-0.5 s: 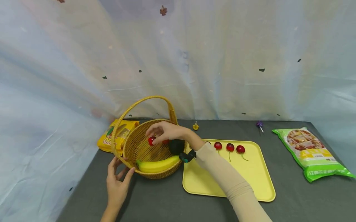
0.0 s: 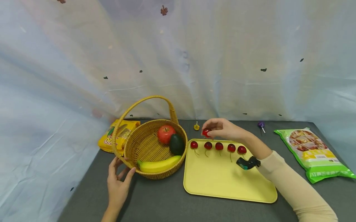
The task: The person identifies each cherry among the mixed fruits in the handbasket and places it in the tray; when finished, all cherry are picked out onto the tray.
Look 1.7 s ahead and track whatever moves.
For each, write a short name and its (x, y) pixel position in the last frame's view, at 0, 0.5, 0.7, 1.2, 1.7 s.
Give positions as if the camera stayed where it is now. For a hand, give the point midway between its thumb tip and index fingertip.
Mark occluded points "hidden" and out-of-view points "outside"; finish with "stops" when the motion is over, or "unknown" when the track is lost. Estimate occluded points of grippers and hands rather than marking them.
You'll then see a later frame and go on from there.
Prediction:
red cherry: (206, 133) (245, 140) (251, 144) (257, 145) (253, 146)
right hand: (203, 132) (242, 140) (248, 142) (253, 145) (251, 146)

